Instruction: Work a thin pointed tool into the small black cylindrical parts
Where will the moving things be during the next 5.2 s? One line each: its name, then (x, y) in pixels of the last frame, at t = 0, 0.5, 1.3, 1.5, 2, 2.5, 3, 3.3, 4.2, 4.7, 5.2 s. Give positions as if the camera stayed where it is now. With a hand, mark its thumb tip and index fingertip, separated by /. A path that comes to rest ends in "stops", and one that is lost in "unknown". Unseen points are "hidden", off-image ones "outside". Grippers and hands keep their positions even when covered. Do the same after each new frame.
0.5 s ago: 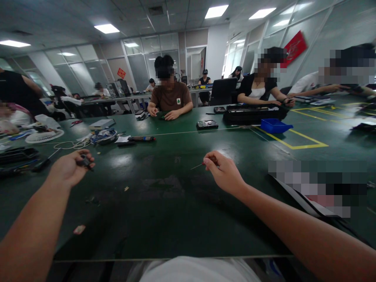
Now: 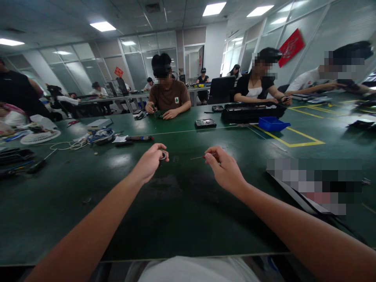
thin screwdriver with red handle: (203, 157) (200, 161) (199, 166) (199, 165) (200, 166) (199, 166) (199, 162) (200, 160) (199, 160) stops
black cylindrical part with silver rim: (163, 156) (179, 168) (181, 167) (180, 167) (182, 170) (182, 170) (182, 168) (182, 168) (180, 168) stops
left hand: (164, 156)/(166, 149) (183, 175)/(186, 164) (187, 174)/(189, 163) (186, 173)/(188, 162) (187, 176)/(190, 166) (186, 175)/(189, 165) (186, 172)/(188, 161) (187, 173)/(189, 161) (185, 173)/(186, 161) stops
right hand: (207, 154)/(205, 155) (207, 155)/(205, 156) (199, 164)/(213, 172) (199, 165)/(204, 167) (202, 160)/(198, 161) (203, 159)/(197, 159) (203, 159)/(202, 157) (202, 157)/(200, 156) (200, 155)/(200, 158) (200, 156)/(199, 156) (199, 153)/(196, 157)

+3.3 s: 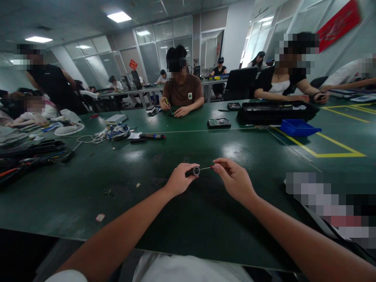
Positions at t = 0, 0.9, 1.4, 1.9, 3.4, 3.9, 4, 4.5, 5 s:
thin screwdriver with red handle: (211, 167) (211, 167) (209, 166) (208, 167) (207, 167) (213, 164) (214, 162) (220, 156) (218, 157)
left hand: (197, 176)/(200, 166) (196, 177)/(197, 165) (195, 177)/(196, 165) (194, 177)/(196, 166) (193, 176)/(194, 165) (192, 174)/(193, 164) (192, 174)/(193, 166) (205, 180)/(204, 170) (218, 189)/(215, 184)
right hand: (214, 165)/(213, 163) (213, 163)/(212, 165) (213, 164)/(211, 163) (211, 161)/(208, 164) (212, 164)/(211, 161) (221, 156)/(218, 160) (222, 156)/(218, 159) (228, 152)/(224, 153) (226, 153)/(223, 155)

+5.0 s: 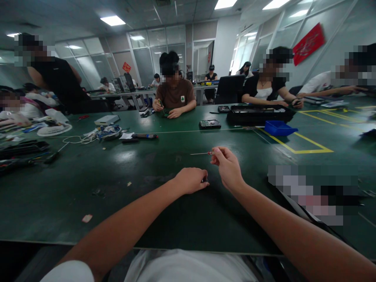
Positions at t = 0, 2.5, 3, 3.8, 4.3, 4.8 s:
thin screwdriver with red handle: (207, 153) (204, 158) (204, 157) (204, 158) (204, 157) (199, 160)
black cylindrical part with silver rim: hidden hidden hidden (130, 157) (175, 163) (180, 166)
right hand: (215, 149)/(212, 151) (208, 152)/(206, 155) (208, 152)/(206, 156) (208, 152)/(206, 156) (209, 151)/(206, 154) (203, 159)/(200, 156)

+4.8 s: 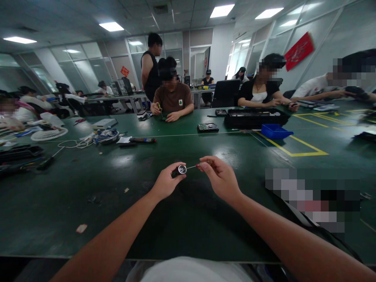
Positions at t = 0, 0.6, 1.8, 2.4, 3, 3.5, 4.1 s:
right hand: (202, 164)/(199, 161) (197, 167)/(205, 172) (202, 166)/(198, 167) (202, 166)/(198, 161) (200, 167)/(198, 170) (202, 167)/(198, 165) (201, 168)/(197, 161)

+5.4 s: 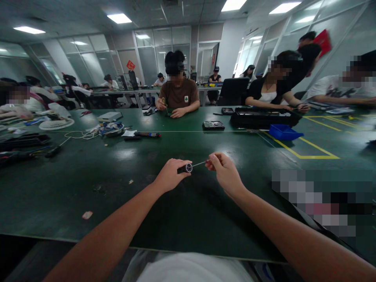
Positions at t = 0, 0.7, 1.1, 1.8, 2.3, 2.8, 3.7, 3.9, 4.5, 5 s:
right hand: (211, 155)/(208, 158) (204, 160)/(215, 175) (202, 168)/(203, 167) (207, 160)/(203, 162) (207, 160)/(204, 167) (207, 161)/(204, 161) (210, 155)/(208, 159) (208, 156)/(207, 162) (208, 159)/(205, 158) (209, 160)/(208, 156)

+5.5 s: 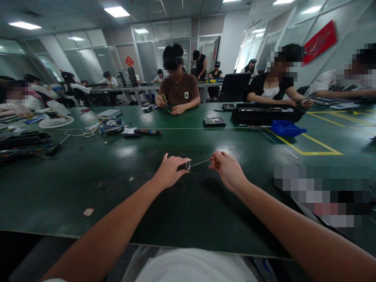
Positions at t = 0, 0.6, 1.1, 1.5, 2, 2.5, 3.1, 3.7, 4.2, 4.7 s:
black cylindrical part with silver rim: (185, 166) (184, 165) (184, 165) (185, 166) (182, 163) (177, 157) (183, 163) (151, 153) (93, 160) hidden
left hand: (187, 171)/(191, 161) (187, 170)/(191, 160) (189, 171)/(191, 160) (188, 171)/(191, 161) (187, 168)/(188, 158) (186, 160)/(183, 160) (187, 168)/(188, 165) (156, 146)/(156, 149) (99, 150)/(100, 152) unknown
right hand: (214, 150)/(213, 156) (208, 154)/(207, 157) (210, 154)/(208, 157) (211, 154)/(209, 157) (215, 153)/(213, 155) (216, 152)/(213, 155) (213, 154)/(211, 156) (211, 156)/(209, 158) (208, 157)/(207, 160) (207, 159)/(205, 162)

